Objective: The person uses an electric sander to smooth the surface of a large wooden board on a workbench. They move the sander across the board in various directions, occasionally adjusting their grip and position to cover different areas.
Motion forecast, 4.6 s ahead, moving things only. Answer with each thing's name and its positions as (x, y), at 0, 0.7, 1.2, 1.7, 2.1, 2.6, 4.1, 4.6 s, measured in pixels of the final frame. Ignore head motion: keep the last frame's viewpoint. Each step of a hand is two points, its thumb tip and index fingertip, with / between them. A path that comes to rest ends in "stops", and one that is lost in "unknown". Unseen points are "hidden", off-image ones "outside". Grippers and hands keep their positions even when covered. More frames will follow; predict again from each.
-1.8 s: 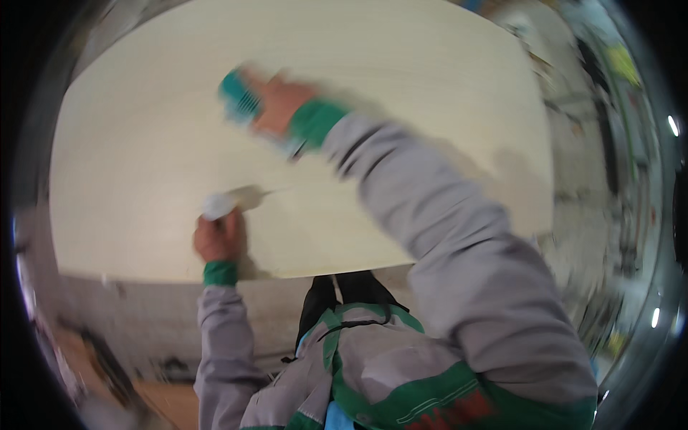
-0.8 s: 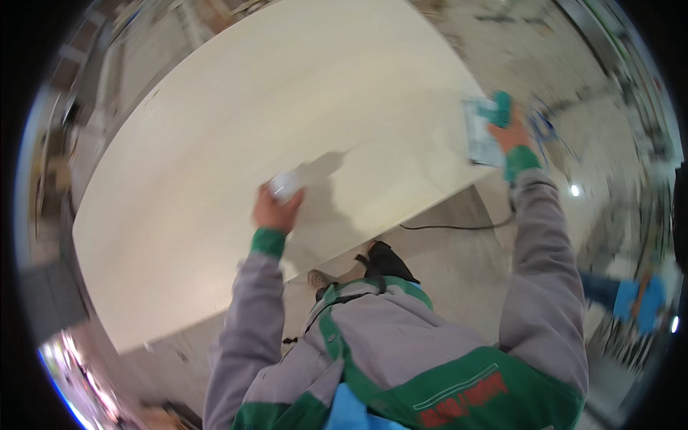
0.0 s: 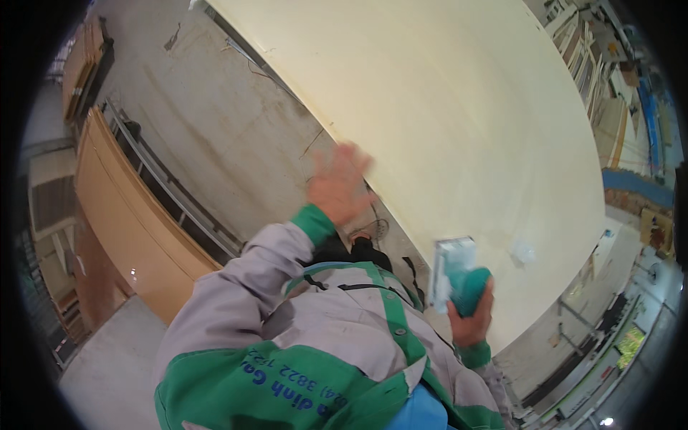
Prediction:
teal electric sander: (459, 279) (330, 64) (291, 51) (352, 105) (429, 14) (396, 83) (321, 78) (491, 63)
left hand: (368, 196)/(359, 159) (358, 8)/(345, 12) (308, 14)/(300, 18) (360, 75)/(354, 71) outside (428, 66)/(430, 62) outside/(211, 10) outside/(194, 23)
right hand: (449, 303)/(489, 276) (326, 58)/(339, 22) (286, 60)/(300, 31) (347, 153)/(366, 136) (416, 36)/(437, 38) (361, 110)/(393, 116) (295, 92)/(355, 91) (492, 61)/(531, 76)

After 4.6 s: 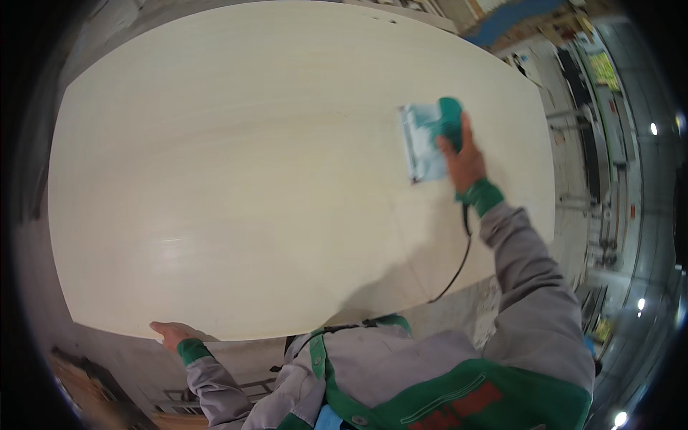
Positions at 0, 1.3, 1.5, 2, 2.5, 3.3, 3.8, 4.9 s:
teal electric sander: (435, 138) (262, 259) (258, 115) (295, 10) (230, 123) (413, 302) (369, 206) (336, 50)
left hand: (150, 320)/(171, 331) (154, 320)/(168, 312) (154, 326)/(166, 316) (156, 331)/(176, 329) (152, 317)/(174, 312) (145, 306)/(168, 308) (147, 311)/(168, 315) (153, 323)/(173, 321)
right hand: (441, 141)/(467, 115) (281, 282)/(278, 226) (256, 115)/(278, 63) outside (223, 120)/(242, 65) (413, 313)/(446, 283) (374, 219)/(402, 170) (327, 41)/(356, 9)

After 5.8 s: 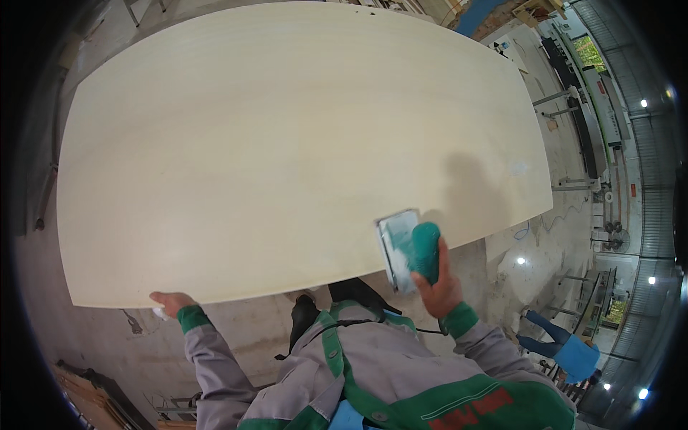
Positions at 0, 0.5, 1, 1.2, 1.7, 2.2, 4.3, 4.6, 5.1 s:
teal electric sander: (411, 249) (382, 51) (240, 67) (173, 146) (308, 301) (168, 304) (100, 291) (159, 311) (93, 314)
left hand: (150, 292)/(167, 297) (154, 307)/(171, 309) (157, 310)/(170, 300) (159, 303)/(172, 291) (260, 299)/(234, 278) (119, 278)/(139, 283) (71, 274)/(81, 279) (143, 302)/(142, 309) (76, 306)/(79, 307)
right hand: (415, 271)/(443, 232) (380, 45)/(401, 23) (238, 62)/(239, 26) (174, 146)/(160, 105) (310, 308)/(278, 272) (169, 306)/(144, 279) (105, 290)/(101, 272) (195, 316)/(183, 296) (106, 313)/(98, 299)

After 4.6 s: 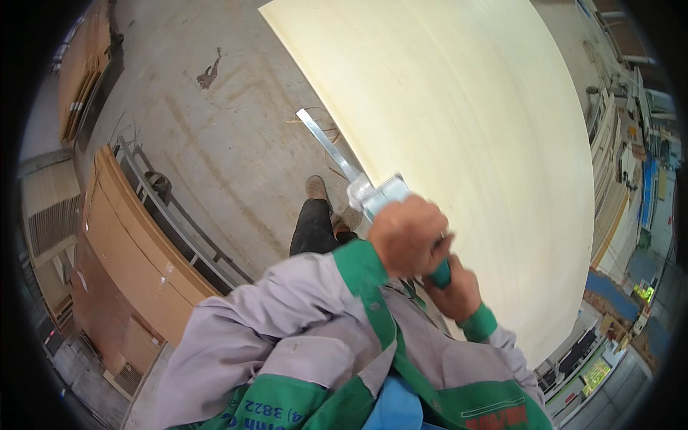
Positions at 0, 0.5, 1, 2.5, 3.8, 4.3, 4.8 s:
teal electric sander: (406, 226) (306, 71) (302, 21) (328, 114) outside (350, 23) (430, 108)
left hand: (442, 230)/(431, 228) (305, 28)/(299, 32) outside (349, 94)/(342, 91) outside outside (456, 71)/(443, 69)
right hand: (424, 275)/(436, 253) (323, 101)/(336, 77) (304, 36)/(321, 26) (356, 184)/(375, 159) outside (349, 56)/(366, 45) (417, 139)/(433, 131)

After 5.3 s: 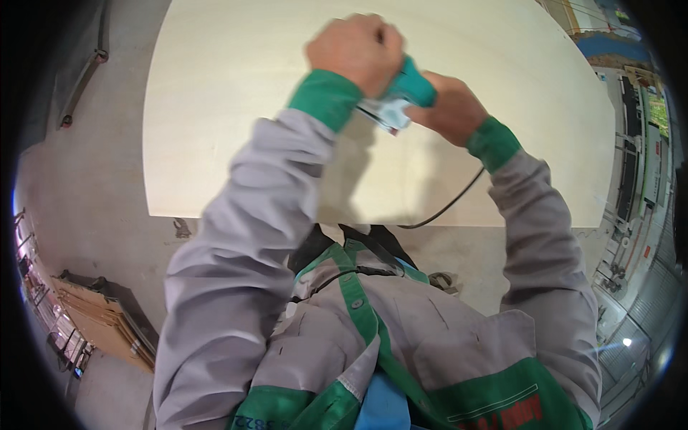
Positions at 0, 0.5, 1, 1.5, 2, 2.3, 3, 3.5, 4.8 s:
teal electric sander: (398, 95) (283, 150) (469, 96) (426, 219) outside outside (447, 118) (425, 118) (286, 144)
left hand: (394, 35)/(379, 43) (257, 108)/(260, 115) (254, 53)/(238, 40) (146, 116)/(151, 129) (142, 145)/(157, 164) (142, 147)/(157, 167) (148, 111)/(153, 132) (148, 125)/(161, 147) (180, 116)/(195, 129)
right hand: (410, 116)/(414, 98) (302, 187)/(312, 137) (468, 99)/(504, 66) (422, 236)/(476, 206) outside outside (447, 124)/(489, 86) (424, 135)/(468, 90) (290, 166)/(314, 104)

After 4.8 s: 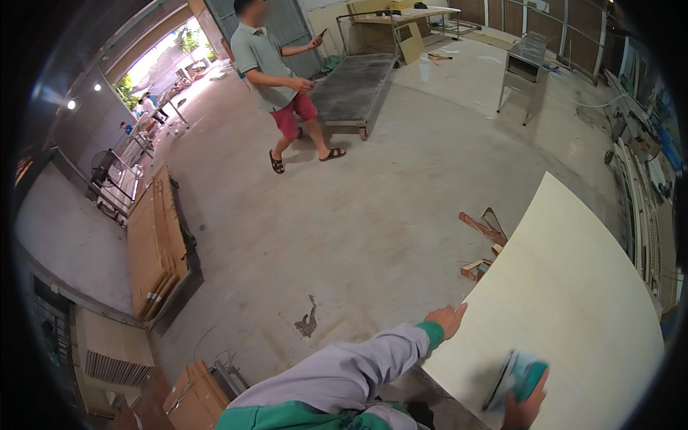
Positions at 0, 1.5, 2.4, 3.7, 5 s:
teal electric sander: (518, 382) (499, 381) (563, 217) (436, 342) (562, 388)
left hand: (464, 305)/(450, 315) (458, 303)/(443, 314) (456, 307)/(441, 325) (465, 335)/(454, 326) (416, 347)/(418, 337)
right hand: (511, 394)/(547, 370) (487, 398)/(526, 374) (563, 218)/(568, 194) (433, 354)/(438, 350) (559, 390)/(592, 372)

